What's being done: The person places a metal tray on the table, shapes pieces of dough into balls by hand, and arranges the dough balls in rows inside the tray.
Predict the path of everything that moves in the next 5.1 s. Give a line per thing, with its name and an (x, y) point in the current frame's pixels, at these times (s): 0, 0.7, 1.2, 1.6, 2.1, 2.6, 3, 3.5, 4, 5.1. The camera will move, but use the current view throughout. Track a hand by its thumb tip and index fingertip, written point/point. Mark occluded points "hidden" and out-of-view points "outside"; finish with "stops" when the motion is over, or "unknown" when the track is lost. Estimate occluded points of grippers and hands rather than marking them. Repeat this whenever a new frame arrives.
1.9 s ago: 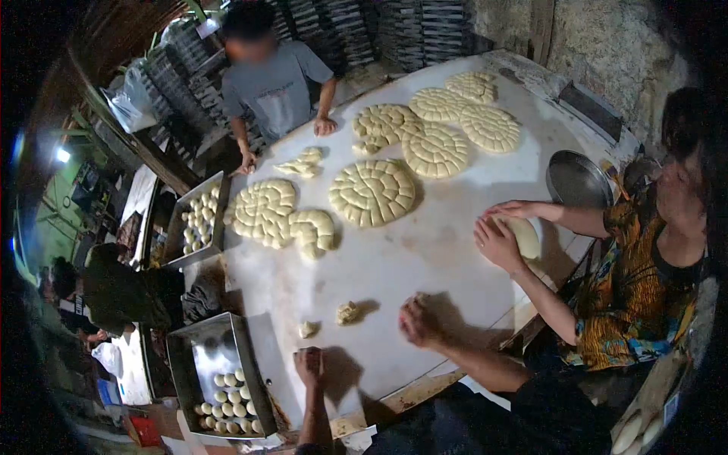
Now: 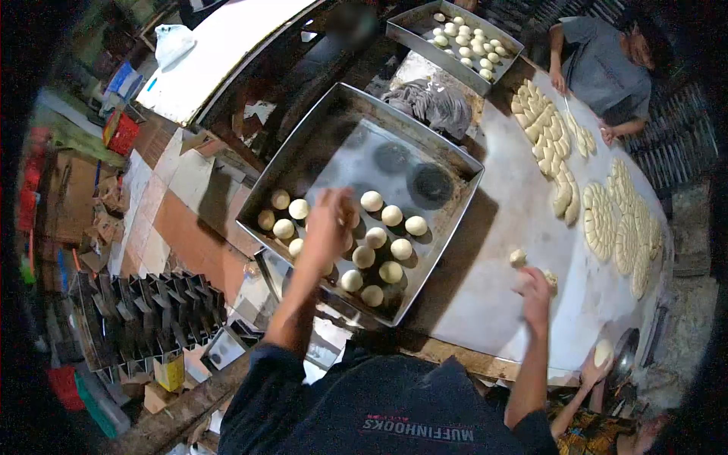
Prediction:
dough ball: hidden hidden (552, 192) (503, 214) (507, 336) (468, 291) (465, 323) (455, 284) (454, 310) hidden
dough ball: hidden hidden hidden hidden (516, 339) (560, 349) (553, 350) (569, 325) (557, 337) hidden
left hand: (352, 215)/(353, 194) (464, 199)/(467, 164) (562, 195)/(550, 182) (513, 209)/(508, 193) (509, 335)/(508, 322) (480, 298)/(483, 283) (476, 317)/(476, 311) (468, 278)/(472, 271) (455, 308)/(465, 295) (498, 231)/(503, 203)
right hand: (525, 278)/(524, 269) (554, 275)/(556, 274) (559, 331)/(561, 329) (575, 319)/(576, 320) (517, 335)/(522, 327) (557, 338)/(560, 337) (551, 340)/(552, 338) (565, 317)/(566, 315) (553, 323)/(552, 325) (552, 282)/(555, 281)

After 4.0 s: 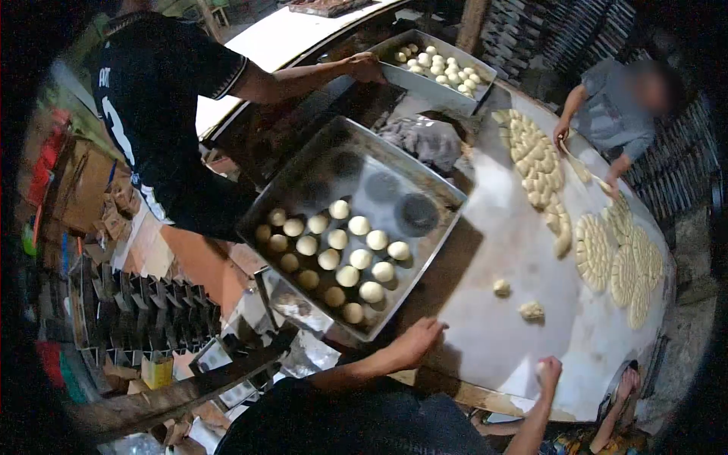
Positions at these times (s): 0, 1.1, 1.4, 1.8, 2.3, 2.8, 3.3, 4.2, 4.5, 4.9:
dough ball: hidden hidden hidden (527, 188) (496, 232) (445, 349) (441, 323) (445, 306) (436, 332) (474, 309)
dough ball: hidden hidden hidden hidden hidden (456, 356) (528, 358) (549, 359) (538, 366) (543, 336)
left hand: (431, 330)/(442, 318) (470, 253)/(477, 227) (531, 208)/(518, 200) (537, 177)/(536, 182) (496, 235)/(491, 225) (452, 349)/(449, 339) (450, 328)/(445, 319) (456, 303)/(461, 298) (448, 325)/(455, 319) (483, 310)/(487, 299)
right hand: (540, 354)/(540, 357) (536, 310)/(539, 309) (550, 370)/(550, 368) (558, 364)/(561, 365) (561, 359)/(564, 360) (462, 361)/(468, 348) (543, 357)/(539, 355) (545, 349)/(550, 347) (536, 355)/(540, 352) (545, 326)/(545, 326)

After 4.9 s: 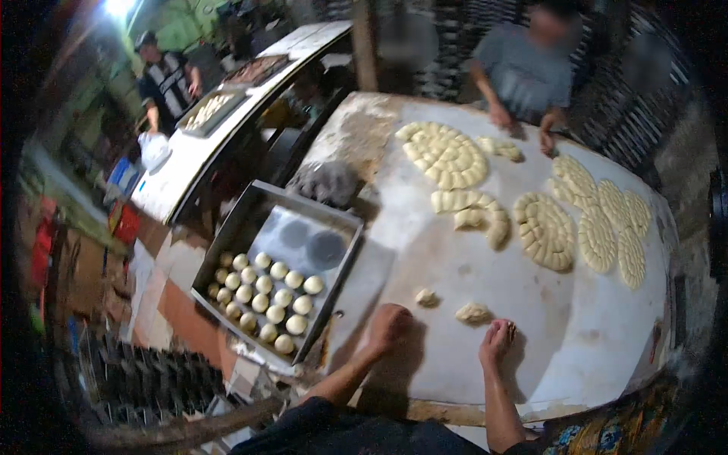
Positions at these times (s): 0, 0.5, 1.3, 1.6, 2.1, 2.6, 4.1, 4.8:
dough ball: (395, 324) (229, 248) hidden hidden hidden hidden hidden hidden
dough ball: (496, 336) (418, 308) (219, 243) hidden hidden hidden hidden hidden
dough ball: hidden hidden hidden hidden (455, 214) (425, 274) (363, 327) (398, 342)
dough ball: hidden hidden hidden hidden hidden hidden (506, 351) (487, 344)
left hand: (406, 324)/(406, 312) (237, 245)/(235, 231) (234, 259)/(230, 243) (377, 285)/(381, 259) (467, 214)/(453, 212) (425, 260)/(423, 255) (375, 330)/(374, 324) (401, 342)/(407, 330)
right hand: (495, 325)/(496, 324) (410, 303)/(412, 297) (480, 307)/(484, 302) (509, 355)/(512, 353) (535, 352)/(536, 351) (544, 327)/(546, 327) (501, 339)/(506, 333) (484, 332)/(487, 330)

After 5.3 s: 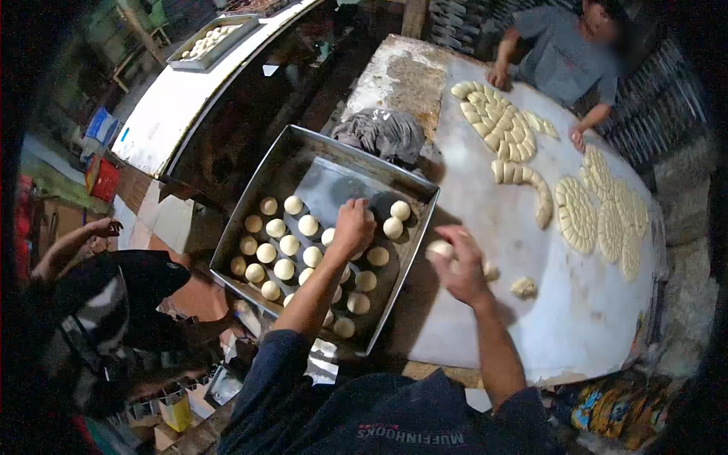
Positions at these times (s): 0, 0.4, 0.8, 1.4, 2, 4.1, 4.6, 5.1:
dough ball: (357, 216) (368, 196) (368, 196) (368, 196) (368, 196) (368, 196) (368, 196) hidden
dough ball: (440, 251) (365, 220) (365, 220) (365, 220) (365, 220) (365, 220) hidden hidden
dough ball: hidden hidden (556, 220) (519, 255) (463, 375) (397, 286) (329, 213) hidden
dough ball: hidden hidden hidden hidden (479, 357) (528, 338) (348, 184) (309, 195)
left hand: (370, 219)/(365, 194) (384, 241)/(370, 201) (533, 243)/(532, 227) (513, 251)/(508, 238) (462, 361)/(454, 349) (404, 287)/(408, 269) (338, 221)/(332, 196) (259, 255)/(244, 240)
right hand: (435, 251)/(441, 229) (453, 239)/(456, 232) (542, 325)/(542, 329) (557, 324)/(560, 326) (479, 355)/(492, 346) (525, 326)/(523, 327) (345, 182)/(351, 165) (302, 205)/(307, 188)

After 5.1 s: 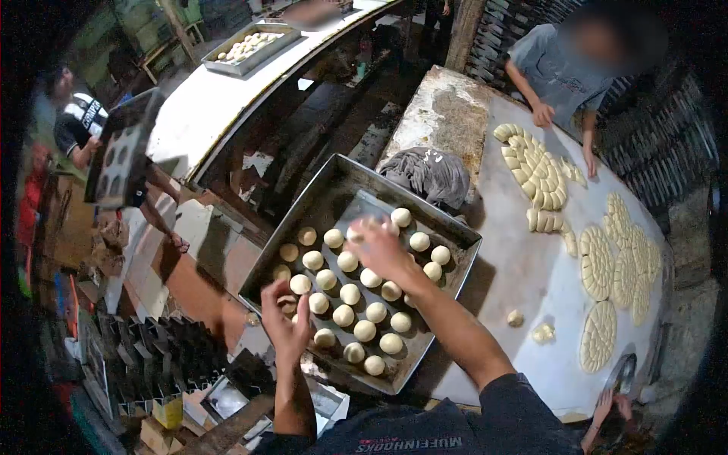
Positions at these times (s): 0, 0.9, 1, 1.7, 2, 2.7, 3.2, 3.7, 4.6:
rough dough lump: (544, 332) (544, 332) (544, 332) (544, 332) (544, 332) (544, 332) (544, 332) (544, 332) (541, 376)
dough ball: hidden (544, 219) (538, 217) (473, 343) (482, 407) (479, 336) hidden hidden hidden
dough ball: hidden hidden hidden hidden (490, 397) (559, 378) (572, 362) hidden hidden
left hand: (303, 294)/(287, 277) (542, 226)/(547, 204) (541, 224)/(543, 202) (474, 350)/(473, 336) (488, 414)/(497, 395) (485, 335)/(492, 323) (510, 330)/(505, 314) (515, 333)/(513, 308) (559, 378)/(564, 371)
right hand: (348, 243)/(354, 226) (545, 383)/(544, 380) (540, 381)/(547, 378) (549, 365)/(549, 366) (479, 401)/(489, 384) (556, 369)/(564, 364) (569, 356)/(572, 355) (560, 351)/(560, 348) (560, 375)/(555, 375)

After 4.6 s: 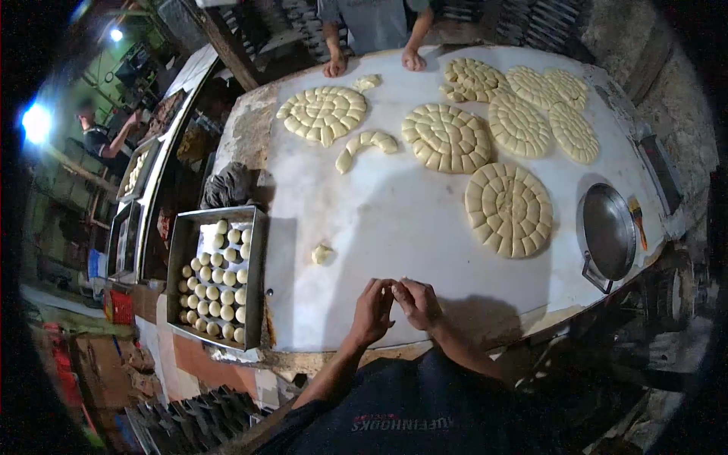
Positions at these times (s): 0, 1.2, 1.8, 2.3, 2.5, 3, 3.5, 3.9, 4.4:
rough dough lump: (395, 296) (308, 233) (308, 233) (308, 233) (308, 233) (308, 233) (308, 233) (308, 233) (300, 239)
dough ball: hidden (283, 372) (305, 332) (303, 318) (322, 293) (316, 299) (187, 261) hidden hidden
dough ball: hidden (305, 367) (432, 320) (430, 289) (397, 283) (404, 280) (292, 236) (190, 257) hidden
left hand: (393, 290)/(394, 280) (287, 368)/(285, 360) (315, 331)/(313, 316) (319, 307)/(319, 300) (328, 289)/(326, 280) (320, 301)/(320, 290) (194, 259)/(187, 249) (194, 321)/(175, 325) (218, 339)/(210, 337)
right hand: (395, 286)/(400, 289) (292, 362)/(304, 363) (419, 314)/(427, 307) (416, 283)/(419, 278) (394, 273)/(397, 268) (397, 268)/(399, 258) (293, 268)/(295, 247) (188, 259)/(190, 251) (298, 240)/(300, 226)

